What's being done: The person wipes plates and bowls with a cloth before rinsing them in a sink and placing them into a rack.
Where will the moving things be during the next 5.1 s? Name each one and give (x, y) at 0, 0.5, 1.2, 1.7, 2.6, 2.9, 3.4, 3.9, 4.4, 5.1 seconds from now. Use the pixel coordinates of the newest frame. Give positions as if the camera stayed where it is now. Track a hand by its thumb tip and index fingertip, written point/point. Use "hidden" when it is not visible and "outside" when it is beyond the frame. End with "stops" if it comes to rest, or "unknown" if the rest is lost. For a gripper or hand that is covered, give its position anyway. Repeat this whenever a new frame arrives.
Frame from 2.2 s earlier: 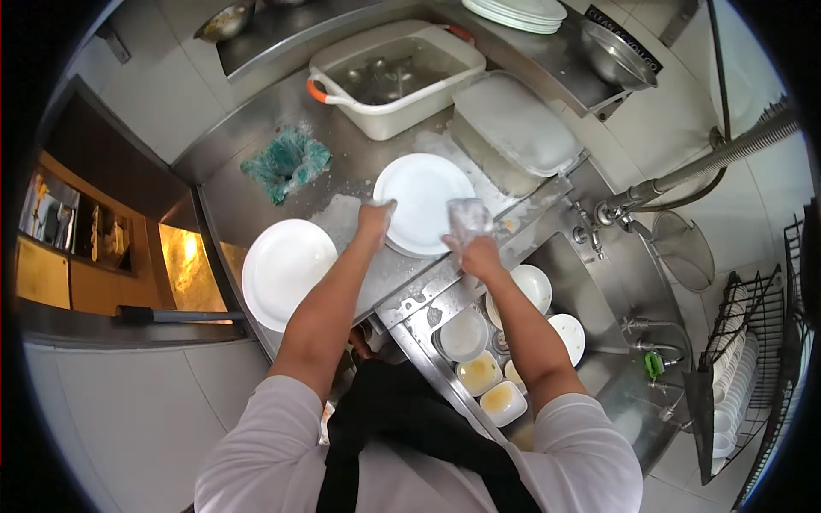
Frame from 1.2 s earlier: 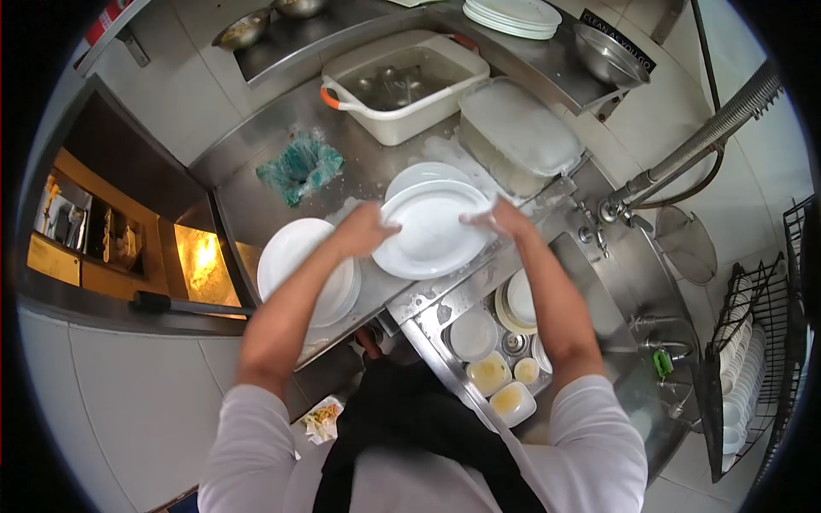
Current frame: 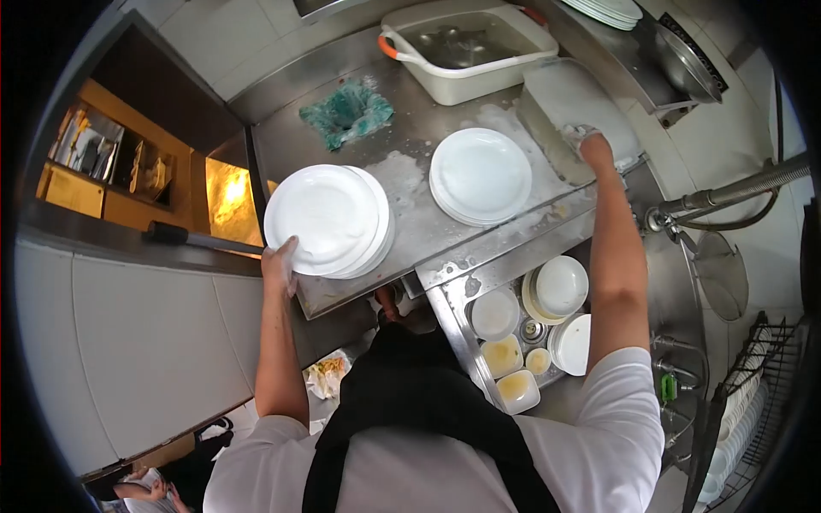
soapy green scouring pad: (577, 135) (515, 158) (520, 175) (521, 154) (540, 212) (544, 208) (551, 201) (495, 262) (585, 134) (446, 158)
white round plate: (481, 173) (481, 173) (478, 173) (473, 174) (482, 217) (523, 197) (498, 218) (477, 184) (320, 203) (335, 218)
left hand: (295, 237)/(295, 233) (311, 228)/(287, 216) (442, 177)/(431, 158) (446, 160)/(437, 162) (511, 190)/(510, 173) (503, 188)/(494, 178) (526, 198)/(521, 191) (463, 199)/(457, 198) (294, 219)/(291, 213) (356, 200)/(343, 179)
right hand: (571, 133)/(576, 128) (505, 163)/(506, 144) (505, 196)/(511, 202) (510, 179)/(513, 181) (519, 226)/(522, 208) (561, 221)/(556, 208) (543, 213)/(539, 197) (503, 230)/(496, 222) (585, 141)/(578, 130) (422, 188)/(430, 189)

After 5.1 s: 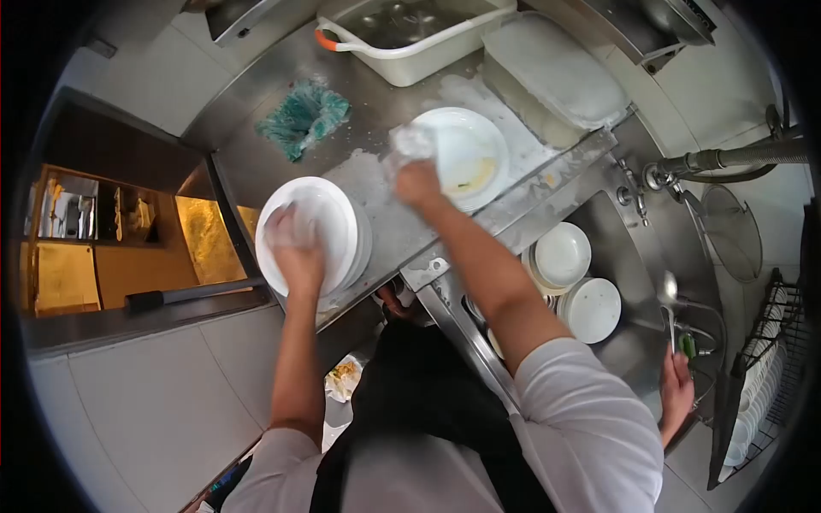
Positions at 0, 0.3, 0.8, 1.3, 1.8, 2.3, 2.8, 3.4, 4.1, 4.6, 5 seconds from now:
soapy green scouring pad: (412, 145) (495, 144) (498, 136) (478, 153) (491, 139) (562, 92) (419, 150) (497, 143) (494, 135) (490, 183) (505, 175)
white round plate: (455, 156) (448, 155) (447, 158) (450, 159) (450, 159) (450, 159) (452, 159) (449, 159) (455, 159) (456, 156) (455, 208)
left hand: (317, 220)/(298, 201) (406, 160)/(394, 142) (408, 173)/(391, 163) (343, 206)/(334, 191) (348, 203)/(341, 190) (349, 200)/(344, 188) (398, 147)/(393, 142) (417, 163)/(399, 161) (402, 140)/(413, 157) (424, 151)/(420, 155) (467, 175)/(467, 158)
right hand: (391, 183)/(402, 182) (484, 179)/(488, 180) (490, 149)/(496, 155) (466, 182)/(472, 184) (483, 147)/(479, 132) (551, 86)/(554, 84) (413, 177)/(405, 147) (488, 146)/(498, 128) (482, 156)/(473, 127) (471, 205)/(473, 172) (490, 202)/(488, 181)

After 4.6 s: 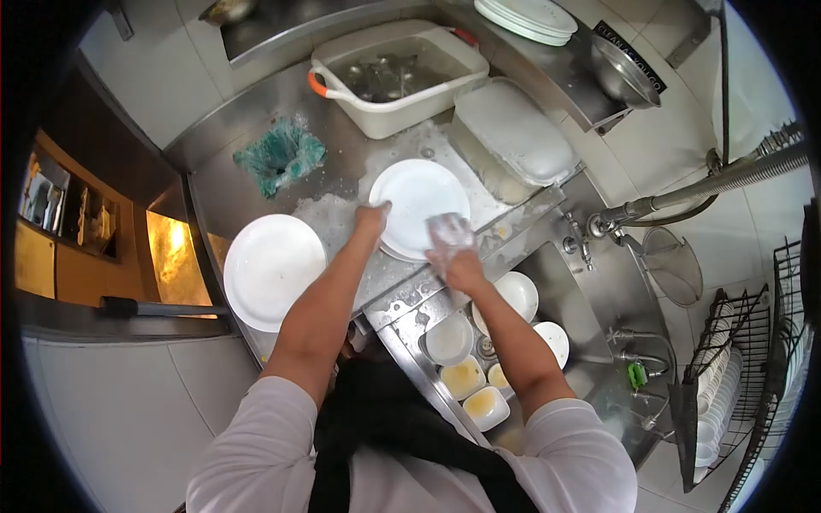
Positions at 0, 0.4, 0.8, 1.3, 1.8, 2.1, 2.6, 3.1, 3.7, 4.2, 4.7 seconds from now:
soapy green scouring pad: (450, 233) (465, 226) (481, 221) (501, 214) (453, 229) (534, 147) (517, 148) (395, 189) (458, 196) (392, 192) (409, 187)
white round plate: (419, 208) (419, 254) (434, 211) (435, 220) (359, 201) (273, 252) (273, 271) stops
left hand: (392, 201)/(387, 205) (434, 224)/(434, 209) (409, 232)/(397, 226) (434, 195)/(430, 178) (331, 227)/(326, 224) (247, 275)/(241, 268) (240, 289)/(223, 286) (332, 214)/(317, 194) (376, 208)/(361, 201) (364, 188)/(373, 201) (365, 185)/(374, 205)
right hand: (433, 252)/(436, 223) (451, 249)/(450, 231) (455, 234)/(449, 225) (474, 201)/(469, 193) (458, 212)/(459, 211) (521, 154)/(532, 151) (509, 144)/(511, 138) (372, 204)/(380, 176) (449, 206)/(456, 183) (384, 225)/(390, 225) (398, 215)/(394, 206)

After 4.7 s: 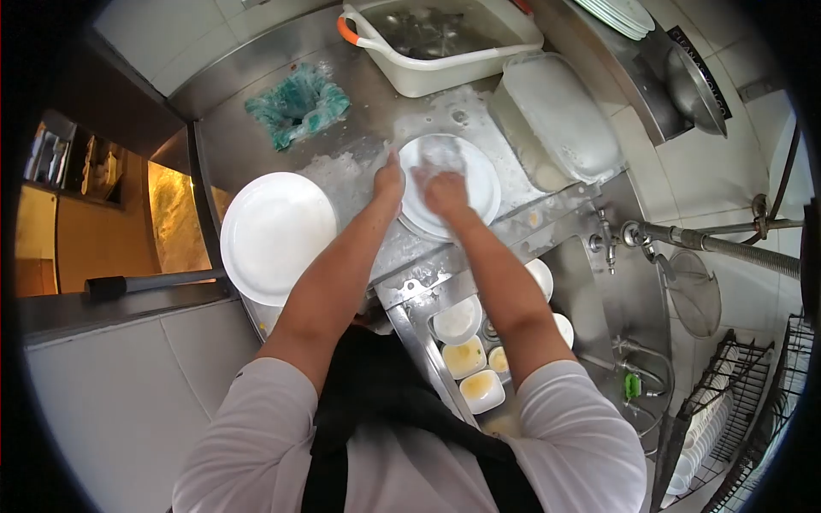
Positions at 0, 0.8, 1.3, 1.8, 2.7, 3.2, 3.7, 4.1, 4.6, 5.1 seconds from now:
soapy green scouring pad: (440, 156) (495, 199) hidden hidden (557, 135) (484, 170) (480, 205) (494, 172) (458, 205) (431, 204)
white round plate: (448, 185) (442, 227) (456, 199) (462, 187) (269, 239) (279, 235) stops
left hand: (391, 149)/(398, 170) (469, 208)/(470, 191) (424, 221)/(416, 209) (427, 183)/(420, 173) (237, 264)/(231, 251) (286, 219)/(257, 194) (406, 185)/(392, 172) (408, 173)/(395, 175) (402, 160)/(403, 179) (413, 165)/(412, 176)
right hand: (425, 185)/(420, 175) (476, 220)/(475, 202) (489, 225)/(489, 208) (511, 193)/(496, 187) (555, 136)/(555, 121) (470, 176)/(470, 152) (457, 214)/(463, 188) (481, 177)/(488, 154) (440, 225)/(441, 194) (417, 237)/(418, 214)

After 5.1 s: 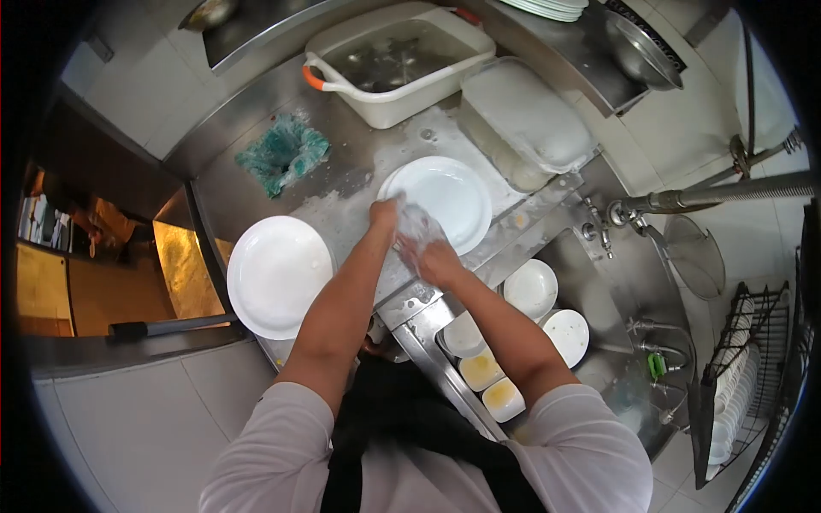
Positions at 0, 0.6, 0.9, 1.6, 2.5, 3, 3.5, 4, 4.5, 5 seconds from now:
soapy green scouring pad: (416, 224) (483, 214) hidden hidden (531, 129) (427, 182) (471, 186) (438, 185) (451, 180) (493, 223)
white round plate: (436, 205) (438, 243) (448, 194) (441, 197) (272, 276) stops
left hand: (395, 192)/(397, 202) (457, 218)/(460, 203) (423, 222)/(417, 220) (415, 226)/(410, 219) (242, 303)/(232, 291) (296, 262)/(281, 242) (387, 209)/(375, 199) (381, 194)/(390, 205) (379, 194)/(386, 209) (408, 210)/(403, 209)
right hand: (408, 257)/(406, 236) (474, 230)/(472, 213) (488, 216)/(481, 203) (477, 217)/(467, 203) (520, 138)/(518, 123) (401, 198)/(410, 171) (466, 218)/(471, 219) (425, 205)/(431, 207) (427, 204)/(437, 200) (472, 244)/(483, 211)

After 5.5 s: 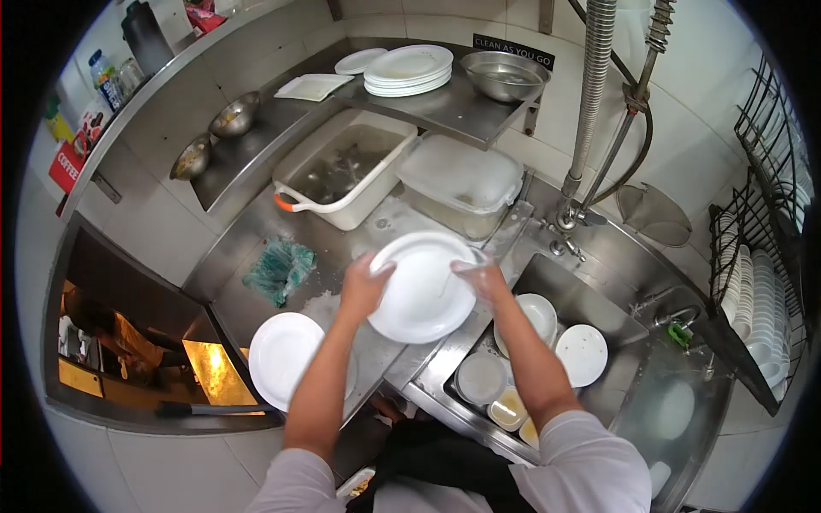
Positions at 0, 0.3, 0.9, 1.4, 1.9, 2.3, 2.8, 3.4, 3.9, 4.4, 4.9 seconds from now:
soapy green scouring pad: (444, 293) (438, 304) (424, 330) (473, 179) (432, 242) (377, 278) (433, 254) (381, 288) (375, 270) (473, 261) hidden
white round plate: (422, 286) (412, 285) (391, 267) (289, 338) (291, 361) stops
white round plate: hidden hidden hidden (402, 284) (402, 284) (402, 284) (398, 284) (403, 284) (407, 282) (424, 287) (424, 265)
left hand: (401, 277)/(399, 268) (387, 309)/(377, 303) (373, 286)/(374, 282) (271, 360)/(264, 352) (268, 382)/(251, 378) (343, 305)/(331, 289) (367, 295)/(355, 295) (359, 282)/(371, 282) (361, 275)/(376, 277) (396, 277)/(395, 275) (399, 275)/(393, 270)
right hand: (446, 277)/(443, 265) (447, 295)/(438, 282) (418, 276)/(410, 276) (468, 192)/(465, 175) (431, 244)/(418, 233) (374, 303)/(379, 298) (430, 272)/(428, 264) (382, 314)/(386, 311) (373, 292)/(378, 288) (458, 277)/(465, 253) (455, 269)/(451, 261)

